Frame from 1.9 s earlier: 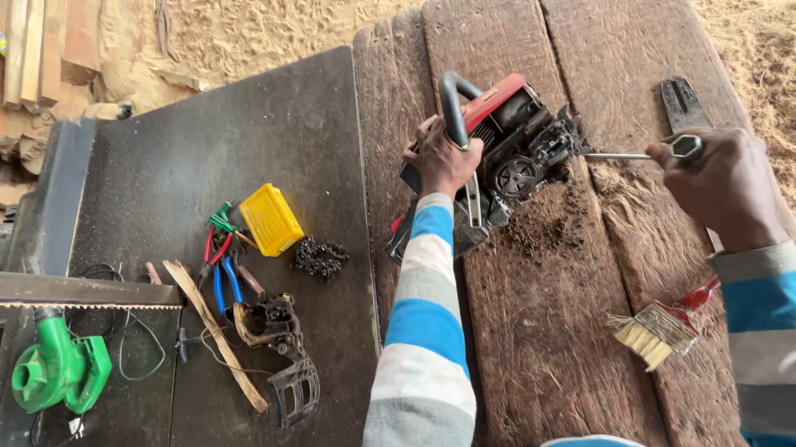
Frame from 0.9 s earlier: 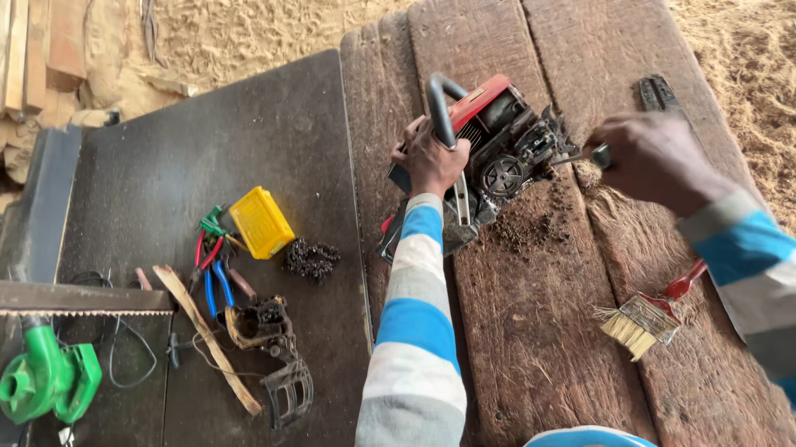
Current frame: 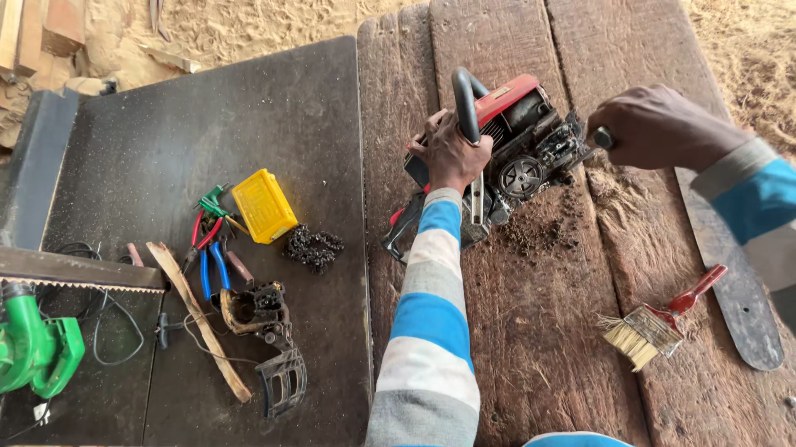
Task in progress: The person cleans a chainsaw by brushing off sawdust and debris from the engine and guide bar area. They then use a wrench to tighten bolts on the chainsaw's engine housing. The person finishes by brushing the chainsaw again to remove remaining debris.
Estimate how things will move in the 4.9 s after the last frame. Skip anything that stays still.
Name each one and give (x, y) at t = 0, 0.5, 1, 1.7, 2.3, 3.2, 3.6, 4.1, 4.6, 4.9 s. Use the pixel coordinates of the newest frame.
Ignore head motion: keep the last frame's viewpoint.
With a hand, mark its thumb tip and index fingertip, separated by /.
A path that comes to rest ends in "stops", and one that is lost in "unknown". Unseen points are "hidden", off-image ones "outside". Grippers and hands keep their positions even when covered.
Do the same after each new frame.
metal T-shaped socket wrench: (593, 144) (593, 137) (575, 156) (588, 151) (598, 174) (654, 175) (627, 161) (625, 171) stops
left hand: (481, 140)/(472, 106) (482, 142)/(473, 110) (481, 141)/(472, 108) (483, 142)/(474, 113) (481, 142)/(478, 116) (479, 143)/(475, 121) (479, 144)/(471, 126) (478, 143)/(472, 127) (479, 143)/(471, 122) (478, 139)/(472, 119)
right hand: (624, 128)/(619, 135) (604, 133)/(601, 139) (593, 142)/(599, 145) (611, 143)/(612, 146) (621, 166)/(600, 166) (657, 170)/(659, 167) (633, 162)/(628, 161) (630, 172)/(627, 168) (639, 180)/(635, 182) (636, 178)/(625, 174)

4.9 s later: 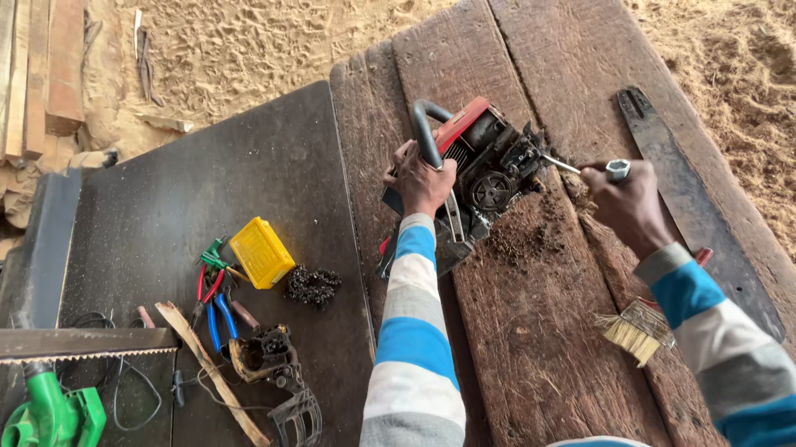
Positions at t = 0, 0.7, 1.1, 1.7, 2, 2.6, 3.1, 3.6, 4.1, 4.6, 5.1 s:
metal T-shaped socket wrench: (585, 171) (575, 186) (580, 185) (588, 170) (581, 179) (579, 163) (582, 151) (531, 169) (534, 160) (517, 152) (508, 133)
left hand: (444, 160)/(435, 142) (445, 161)/(436, 147) (445, 162)/(439, 132) (448, 164)/(437, 146) (448, 164)/(440, 132) (443, 166)/(435, 138) (446, 163)/(437, 135) (453, 167)/(441, 149) (463, 174)/(438, 139) (465, 159)/(444, 137) (458, 149)/(444, 143)
right hand: (594, 176)/(584, 174) (584, 190)/(574, 183) (594, 188)/(583, 178) (594, 170)/(587, 184) (591, 177)/(580, 180) (584, 153)/(579, 157) (588, 155)/(588, 162) (534, 170)/(535, 168) (531, 162)/(530, 158) (532, 155)/(546, 154) (512, 141)/(513, 138)

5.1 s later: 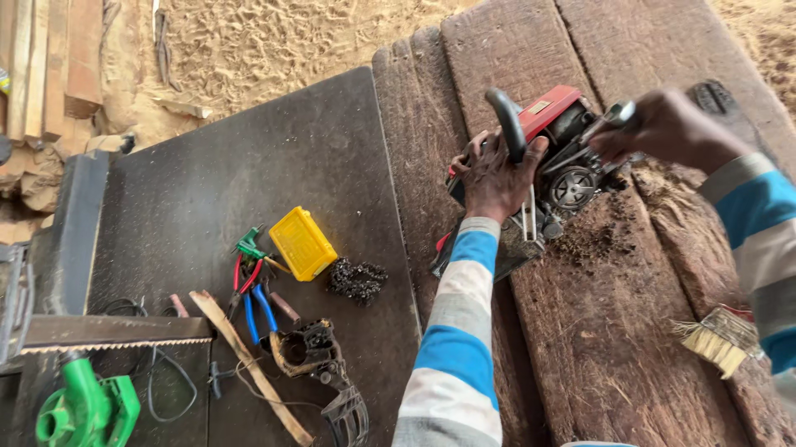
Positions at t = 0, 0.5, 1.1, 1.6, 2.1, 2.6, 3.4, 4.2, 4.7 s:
metal T-shaped socket wrench: (597, 132) (590, 139) (624, 188) (569, 215) (561, 214) (570, 236) (565, 245) (571, 237) (590, 250)
left hand: (541, 147)/(514, 139) (541, 150)/(520, 146) (547, 155)/(507, 131) (538, 157)/(507, 140) (530, 163)/(509, 150) stops
right hand: (603, 141)/(600, 137) (611, 146)/(603, 138) (626, 184)/(624, 177) (567, 213)/(563, 199) (560, 229)/(556, 211) (573, 244)/(568, 230) (569, 279)/(571, 238) (577, 269)/(570, 225) (594, 282)/(590, 241)

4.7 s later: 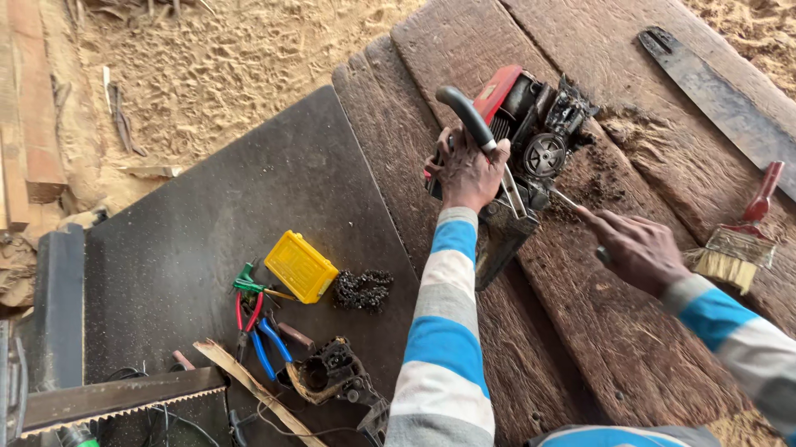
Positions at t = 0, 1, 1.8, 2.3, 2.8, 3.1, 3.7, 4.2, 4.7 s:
metal T-shaped socket wrench: (582, 214) (584, 202) (597, 197) (598, 202) (608, 185) (600, 167) (587, 195) (604, 203) (595, 186)
right hand: (593, 244)/(580, 204) (602, 215)/(578, 194) (612, 202)/(599, 184) (601, 205)/(595, 195) (609, 187)/(596, 184) (608, 163)/(600, 165) (608, 201)/(608, 196) (613, 198)/(600, 192) (599, 190)/(589, 187)

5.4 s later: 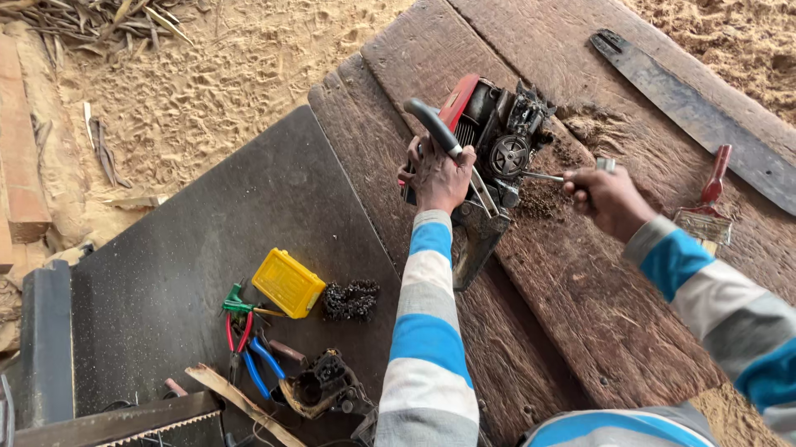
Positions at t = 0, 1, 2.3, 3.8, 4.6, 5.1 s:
metal T-shaped socket wrench: (567, 179) (561, 168) (565, 145) (571, 140) (567, 147) (560, 154)
right hand: (575, 180)/(569, 183) (571, 184)/(561, 176) (571, 156)/(564, 158) (574, 142)/(566, 144) (565, 149)/(558, 145) (576, 154)/(560, 149)

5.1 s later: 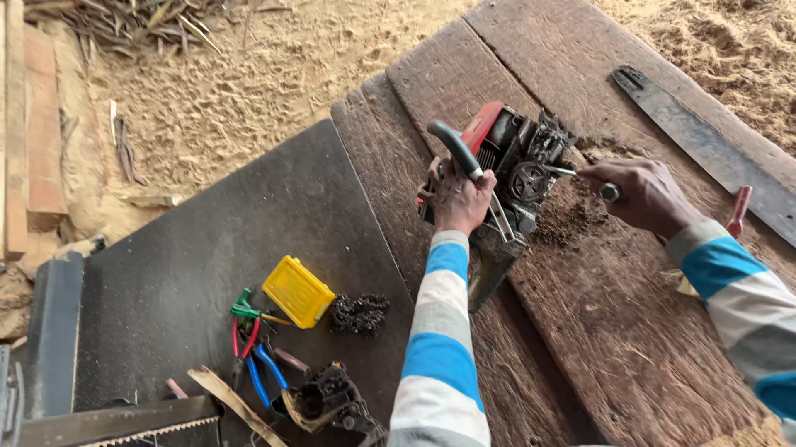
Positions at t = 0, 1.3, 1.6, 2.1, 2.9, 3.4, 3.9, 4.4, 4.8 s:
red and black chainsaw body: (496, 186) (496, 186) (499, 185) (497, 184) (537, 187) (545, 199) (549, 194) (545, 200) (541, 195)
metal T-shaped socket wrench: (583, 178) (575, 169) (576, 155) (593, 153) (613, 140) (610, 200) (622, 190) (610, 205) (599, 216)
left hand: (490, 175)/(459, 154) (490, 174)/(464, 162) (494, 175)/(466, 159) (491, 180)/(464, 165) (570, 211)/(550, 167) (556, 177)/(531, 162) (540, 165)/(523, 155) (544, 176)/(527, 161) (575, 203)/(532, 174)
right hand: (600, 179)/(584, 173) (590, 168)/(585, 173) (588, 154)/(591, 157) (608, 148)/(608, 154) (620, 158)/(620, 158) (623, 197)/(618, 197) (621, 193)/(618, 194) (621, 213)/(609, 206) (615, 220)/(598, 204)

